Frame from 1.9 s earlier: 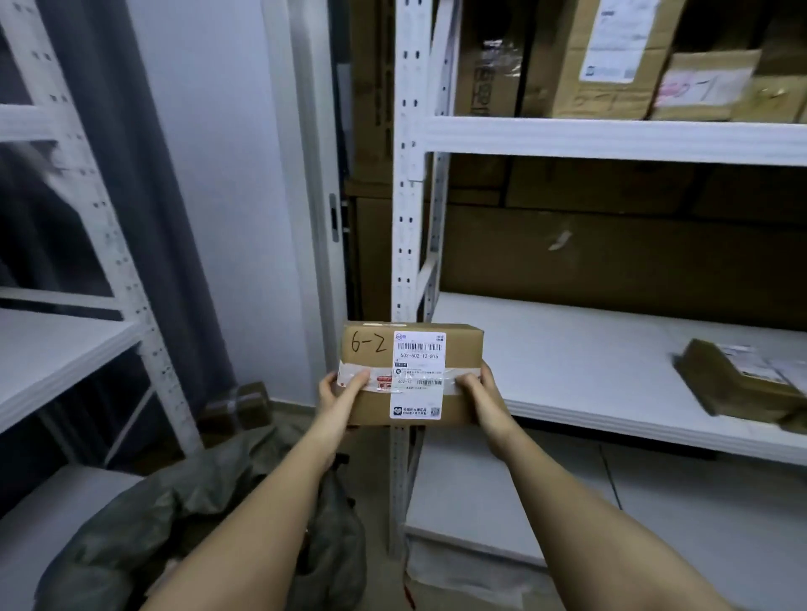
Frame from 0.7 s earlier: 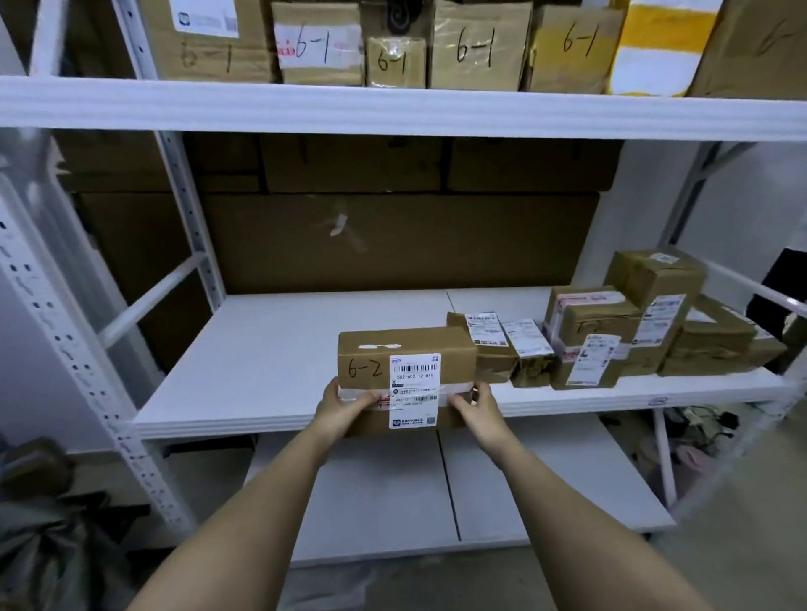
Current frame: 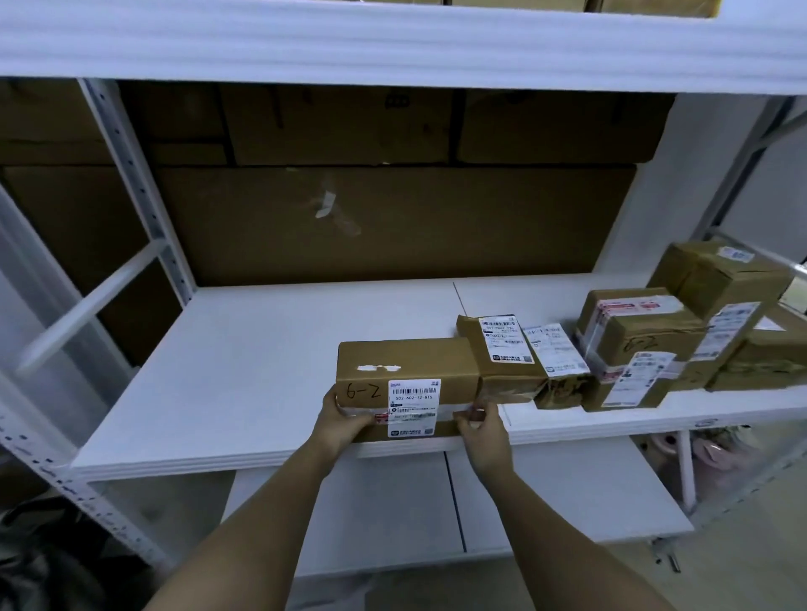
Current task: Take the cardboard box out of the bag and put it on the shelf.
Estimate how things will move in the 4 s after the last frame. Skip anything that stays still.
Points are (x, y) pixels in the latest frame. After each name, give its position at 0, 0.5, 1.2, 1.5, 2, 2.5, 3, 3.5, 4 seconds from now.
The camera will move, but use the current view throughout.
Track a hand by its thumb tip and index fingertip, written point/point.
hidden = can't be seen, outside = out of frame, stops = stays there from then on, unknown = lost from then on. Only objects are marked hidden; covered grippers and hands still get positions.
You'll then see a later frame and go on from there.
long cardboard box with white tape, marked 6-2: (407, 389) (410, 376) (424, 369) stops
gray-green woven bag: (50, 580) (50, 580) (50, 580) (50, 580) (50, 580) (50, 580) outside outside outside
left hand: (380, 417)/(358, 389) (385, 400)/(362, 381) (315, 429)/(302, 420) (130, 491)/(128, 502) outside outside outside outside outside
right hand: (455, 410)/(464, 406) (460, 397)/(481, 404) (399, 433)/(401, 434) (259, 462)/(259, 466) outside outside outside outside outside

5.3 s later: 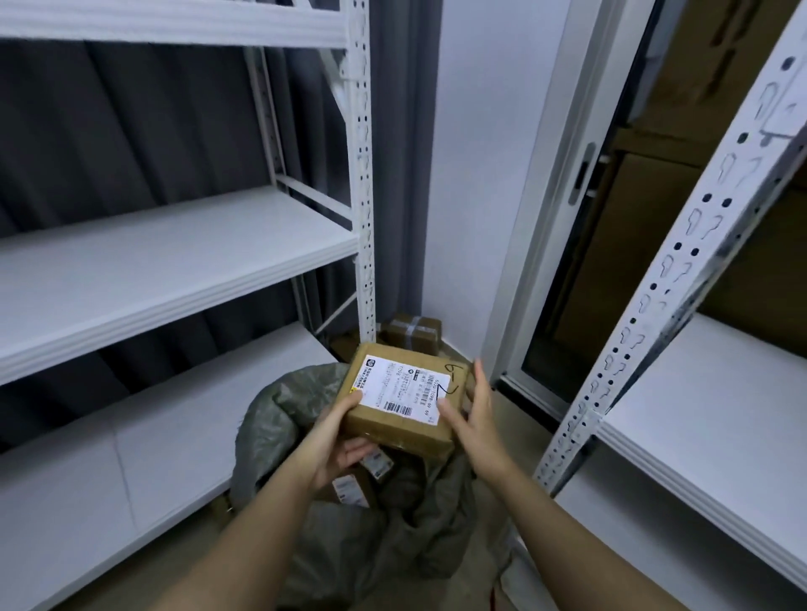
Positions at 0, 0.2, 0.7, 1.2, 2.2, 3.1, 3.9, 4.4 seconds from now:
small cardboard box marked 6-2 with 4005 sticker: (403, 398) (386, 370) (559, 456) outside outside outside outside hidden
left hand: (365, 395)/(362, 400) (354, 384)/(354, 386) (534, 433)/(517, 401) outside outside outside (497, 449)/(487, 432) (374, 436)/(357, 411)
right hand: (429, 397)/(473, 355) (427, 382)/(445, 378) (612, 411)/(615, 402) outside outside outside (553, 440)/(549, 424) (433, 438)/(440, 411)

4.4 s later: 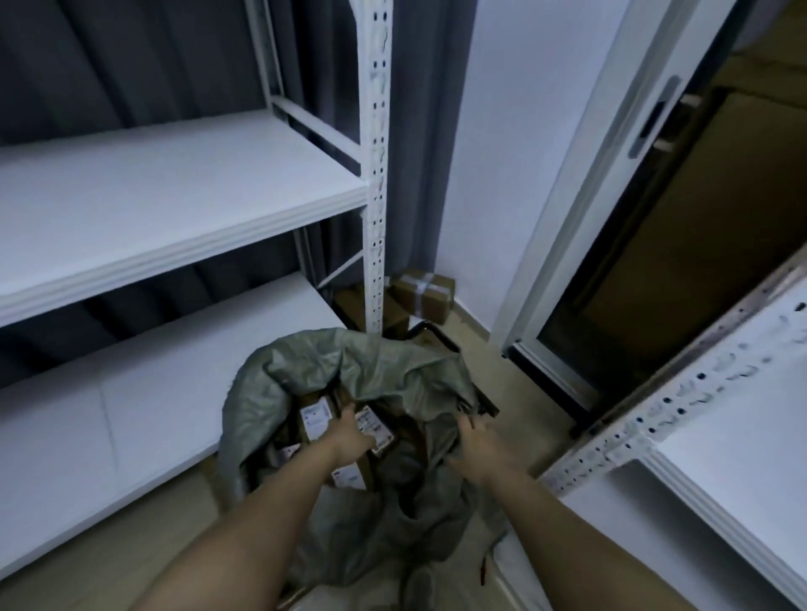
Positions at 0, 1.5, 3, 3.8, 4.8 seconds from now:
cardboard box marked 6-3: hidden (408, 377) (350, 417) (352, 369) (382, 385)
gray-green woven bag: (347, 454) (345, 411) (345, 438) (342, 441) (348, 455)
left hand: (372, 438)/(354, 402) (394, 354)/(375, 363) (322, 388)/(320, 428) (335, 347)/(337, 379) (323, 375)/(359, 400)
right hand: (442, 448)/(452, 411) (448, 342)/(451, 343) (413, 364)/(427, 351) (416, 391)/(410, 378) (445, 361)/(441, 367)

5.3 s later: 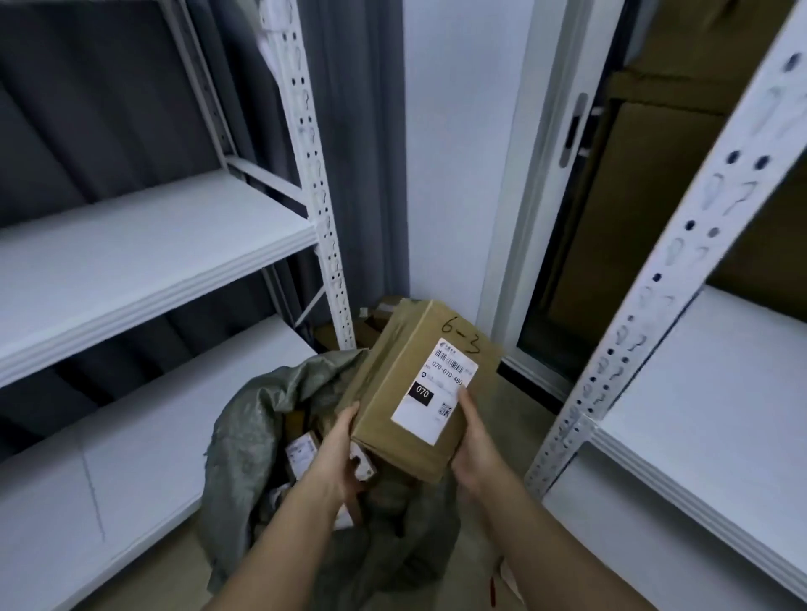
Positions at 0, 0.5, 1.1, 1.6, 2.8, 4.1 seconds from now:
cardboard box marked 6-3: (422, 388) (482, 513) outside hidden hidden outside
left hand: (364, 400)/(365, 418) (432, 460)/(455, 484) outside unknown
right hand: (457, 387)/(435, 390) (519, 495)/(502, 483) outside unknown

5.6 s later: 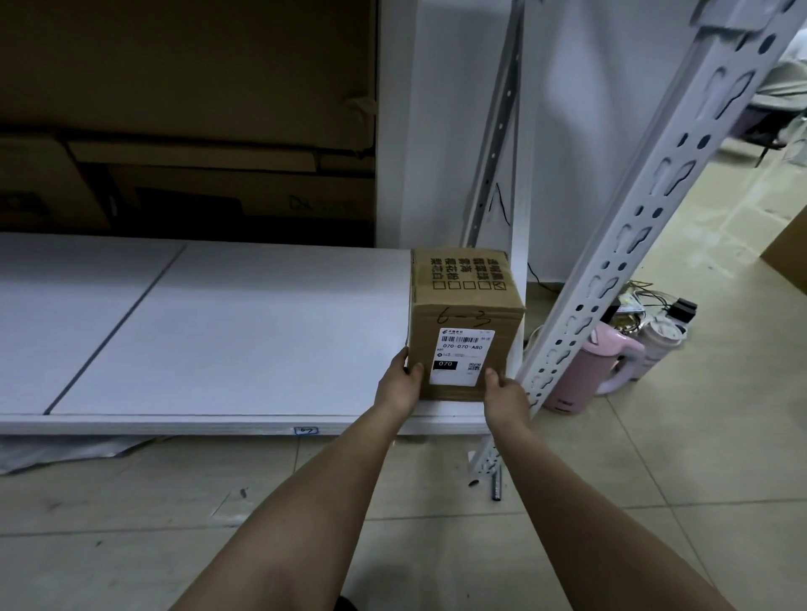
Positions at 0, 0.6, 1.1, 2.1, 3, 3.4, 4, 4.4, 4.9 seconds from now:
left hand: (417, 360)/(409, 346) (398, 381)/(371, 375) outside unknown
right hand: (492, 368)/(483, 384) (457, 402)/(452, 424) (29, 208)/(85, 255) unknown

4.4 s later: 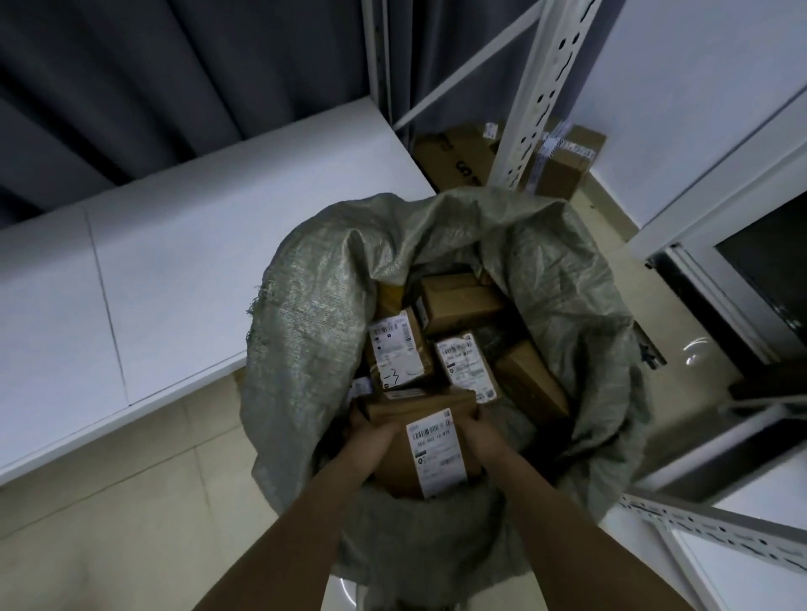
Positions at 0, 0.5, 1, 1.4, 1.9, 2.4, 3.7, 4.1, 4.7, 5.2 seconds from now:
cardboard box with 58-3-4306 sticker: (424, 445) (495, 416) (761, 351) outside outside hidden hidden hidden hidden hidden
left hand: (399, 414)/(354, 400) (433, 326)/(422, 323) (606, 112)/(546, 181) unknown
right hand: (453, 408)/(457, 407) (603, 335)/(558, 347) outside outside unknown

